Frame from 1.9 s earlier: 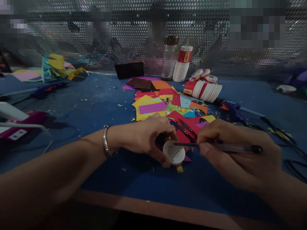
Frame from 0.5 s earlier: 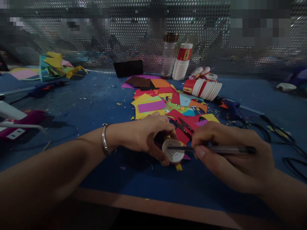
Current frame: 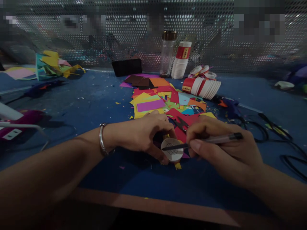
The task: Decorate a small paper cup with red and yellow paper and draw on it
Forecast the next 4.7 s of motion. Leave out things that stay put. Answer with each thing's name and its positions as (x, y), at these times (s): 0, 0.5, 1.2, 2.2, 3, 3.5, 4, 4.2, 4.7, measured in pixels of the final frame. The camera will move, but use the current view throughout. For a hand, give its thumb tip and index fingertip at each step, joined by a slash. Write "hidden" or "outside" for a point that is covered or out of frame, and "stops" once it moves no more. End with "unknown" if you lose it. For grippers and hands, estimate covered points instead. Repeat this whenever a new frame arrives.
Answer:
black and clear pen: (204, 142) (208, 137) (203, 139) (207, 132) (200, 126) (200, 128) (215, 127) (215, 130) (210, 132)
right hand: (192, 141)/(193, 150) (199, 133)/(204, 146) (194, 136)/(198, 146) (195, 128)/(200, 143) (189, 121)/(194, 133) (193, 122)/(202, 135) (199, 122)/(199, 136) (198, 124)/(197, 137) (195, 127)/(196, 138)

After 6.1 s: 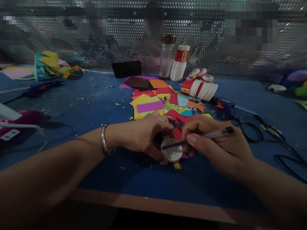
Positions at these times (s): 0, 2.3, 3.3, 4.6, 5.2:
small white paper cup base with grid drawing: (172, 150) (171, 150) hidden (172, 137) (173, 115)
black and clear pen: (198, 139) (181, 130) (204, 133) (238, 98) (207, 103)
right hand: (187, 135)/(188, 146) (174, 125)/(176, 132) (188, 134)/(193, 146) (220, 82)/(209, 94) (180, 112)/(187, 105)

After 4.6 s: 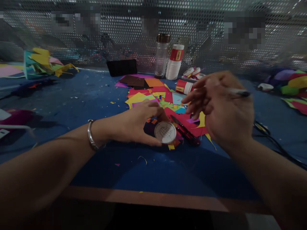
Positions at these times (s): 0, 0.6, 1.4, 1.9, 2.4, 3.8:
small white paper cup base with grid drawing: (165, 132) (166, 112) (168, 109) (165, 137) stops
black and clear pen: (223, 93) (196, 99) (201, 93) (201, 97) (202, 115) (197, 125)
left hand: (162, 144)/(165, 127) (158, 120)/(169, 98) (167, 107)/(168, 108) (166, 126)/(157, 121) (166, 152)/(168, 128) (168, 153)/(167, 133)
right hand: (207, 78)/(198, 90) (171, 108)/(178, 101) (185, 91)/(183, 95) (189, 92)/(184, 103) (189, 115)/(192, 125) (186, 122)/(186, 134)

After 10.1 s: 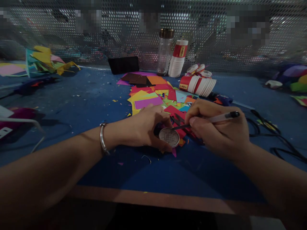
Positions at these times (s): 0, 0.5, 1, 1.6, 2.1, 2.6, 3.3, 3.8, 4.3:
right hand: (193, 120)/(194, 130) (194, 121)/(199, 133) (195, 122)/(200, 133) (193, 122)/(195, 134) stops

